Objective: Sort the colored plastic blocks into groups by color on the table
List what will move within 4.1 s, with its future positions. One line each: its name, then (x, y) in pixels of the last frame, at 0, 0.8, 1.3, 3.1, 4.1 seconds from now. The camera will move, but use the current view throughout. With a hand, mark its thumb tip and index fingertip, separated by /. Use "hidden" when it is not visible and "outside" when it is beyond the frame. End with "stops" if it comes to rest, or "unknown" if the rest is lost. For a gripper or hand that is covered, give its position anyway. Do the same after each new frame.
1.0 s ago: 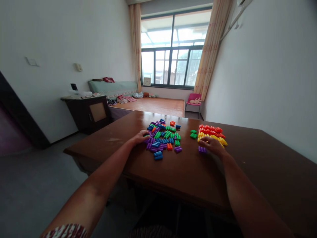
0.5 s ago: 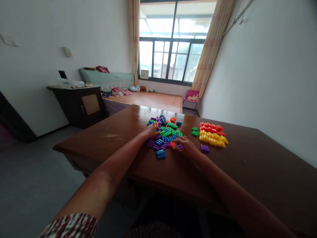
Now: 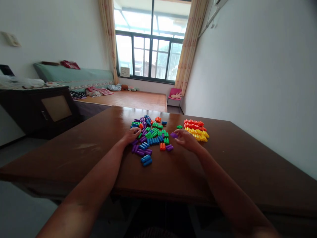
purple block: (169, 147) (170, 149) (187, 140) (197, 146) (197, 146)
purple block: (174, 136) hidden hidden (201, 146) (201, 146)
purple block: (141, 153) (141, 153) (146, 147) hidden (181, 142)
purple block: (148, 151) (148, 151) (148, 151) hidden (209, 141)
left hand: (142, 131)/(142, 132) (143, 140)/(144, 137) (144, 150)/(149, 145) unknown
right hand: (177, 141)/(175, 135) (175, 147)/(173, 144) (185, 144)/(184, 138) (163, 143)/(162, 142) (200, 141)/(200, 138)

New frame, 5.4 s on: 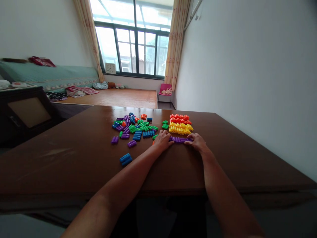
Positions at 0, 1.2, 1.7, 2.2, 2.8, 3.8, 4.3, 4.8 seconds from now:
purple block: (125, 137) (125, 137) (125, 137) (125, 137) (125, 137) (125, 137) (125, 133) (133, 135)
left hand: (174, 142)/(171, 139) (176, 142)/(174, 136) (173, 143)/(170, 137) (173, 143)/(172, 136) (171, 142)/(173, 137) (125, 141)/(127, 135) (118, 139)/(118, 134) (117, 132)/(118, 127)
right hand: (185, 143)/(187, 139) (183, 141)/(185, 136) (185, 146)/(183, 138) (190, 146)/(190, 137) (191, 145)/(192, 139) (167, 138)/(165, 135) (128, 136)/(126, 133) (136, 138)/(135, 134)

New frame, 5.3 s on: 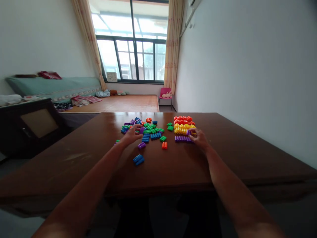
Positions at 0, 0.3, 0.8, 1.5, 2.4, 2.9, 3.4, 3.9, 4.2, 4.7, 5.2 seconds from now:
purple block: (190, 133) (185, 136) (185, 137) hidden hidden hidden hidden hidden hidden hidden hidden
purple block: (140, 131) (172, 134) (177, 136) hidden hidden hidden hidden hidden hidden hidden hidden
purple block: hidden hidden hidden hidden hidden (136, 139) (137, 136) (192, 132) (191, 135) stops
purple block: hidden hidden hidden hidden (132, 137) (129, 138) (130, 138) (132, 131) (167, 130) (186, 135) (185, 134)
left hand: (143, 135)/(143, 128) (173, 139)/(172, 133) (180, 140)/(176, 135) (138, 130)/(137, 128) (133, 141)/(134, 136) (130, 141)/(133, 137) (130, 141)/(132, 136) (135, 133)/(136, 130) (167, 133)/(169, 130) (186, 138)/(187, 134) (186, 138)/(186, 133)
right hand: (189, 135)/(189, 131) (184, 139)/(183, 134) (183, 139)/(182, 134) (194, 135)/(192, 130) (146, 137)/(143, 134) (142, 134)/(138, 134) (138, 140)/(136, 136) (190, 135)/(191, 130) (190, 139)/(189, 134) stops

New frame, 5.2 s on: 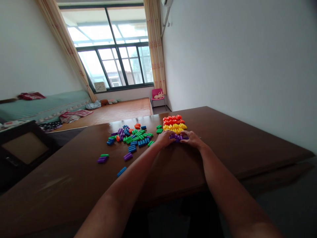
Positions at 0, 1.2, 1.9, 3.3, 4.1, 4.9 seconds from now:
purple block: (173, 136) (166, 139) (169, 139) hidden hidden hidden
purple block: (102, 160) (102, 160) (102, 160) (103, 162) (144, 141) (160, 141)
purple block: (128, 157) (128, 157) (128, 157) (126, 159) (194, 132) (194, 137)
left hand: (175, 140)/(175, 135) (167, 145)/(166, 137) (165, 143)/(163, 134) (110, 164)/(111, 157) (144, 146)/(147, 141) (161, 144)/(161, 140)
right hand: (181, 141)/(180, 133) (186, 143)/(185, 136) (191, 137)/(189, 130) (126, 163)/(125, 158) (189, 136)/(191, 131) (194, 140)/(191, 133)

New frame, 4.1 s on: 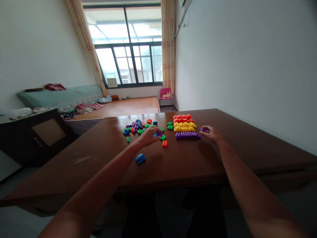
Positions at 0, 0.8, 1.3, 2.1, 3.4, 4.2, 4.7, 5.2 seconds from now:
purple block: (158, 133) (170, 135) (173, 137) stops
purple block: (204, 130) (203, 135) stops
purple block: hidden hidden hidden hidden hidden (136, 134) (156, 139) (163, 151)
orange block: (164, 143) (164, 143) (164, 143) (158, 145) hidden (153, 145) stops
left hand: (158, 137)/(161, 133) (171, 138)/(171, 135) (169, 136)/(170, 133) (137, 140)/(140, 138) (128, 136)/(129, 136) (127, 136)/(129, 133) (126, 136)/(130, 135) (135, 142)/(139, 140)
right hand: (198, 133)/(200, 129) (203, 137)/(200, 131) (207, 136)/(204, 129) (158, 146)/(155, 144) (127, 127)/(130, 125) (137, 136)/(137, 136) (149, 137)/(149, 137) (160, 158)/(155, 151)

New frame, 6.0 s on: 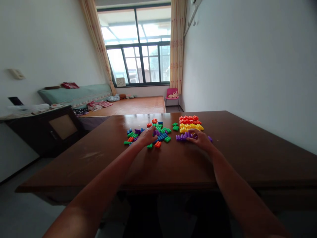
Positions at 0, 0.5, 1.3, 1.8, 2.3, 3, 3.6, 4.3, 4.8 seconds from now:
purple block: (188, 135) (186, 142) (186, 144) (186, 144) (186, 144) (186, 144) (186, 144) hidden hidden
purple block: (155, 132) (178, 143) stops
purple block: hidden hidden hidden hidden (138, 135) (138, 134) (138, 131) (179, 140) (180, 140)
purple block: hidden hidden hidden hidden (142, 134) (149, 131) (170, 130) (185, 140) (187, 140)
left hand: (156, 137)/(157, 132) (179, 148)/(179, 140) (145, 130)/(146, 127) (138, 134)/(138, 133) (137, 138)/(140, 134) (137, 139)/(139, 133) (139, 134)/(139, 130) (177, 143)/(179, 138) (179, 144)/(179, 138)
right hand: (188, 138)/(189, 132) (187, 146)/(186, 142) (190, 137)/(191, 138) (179, 138)/(179, 138) (145, 135)/(141, 134) (149, 132)/(147, 133) (169, 134)/(168, 128) (188, 143)/(187, 139) (188, 137)/(188, 137)

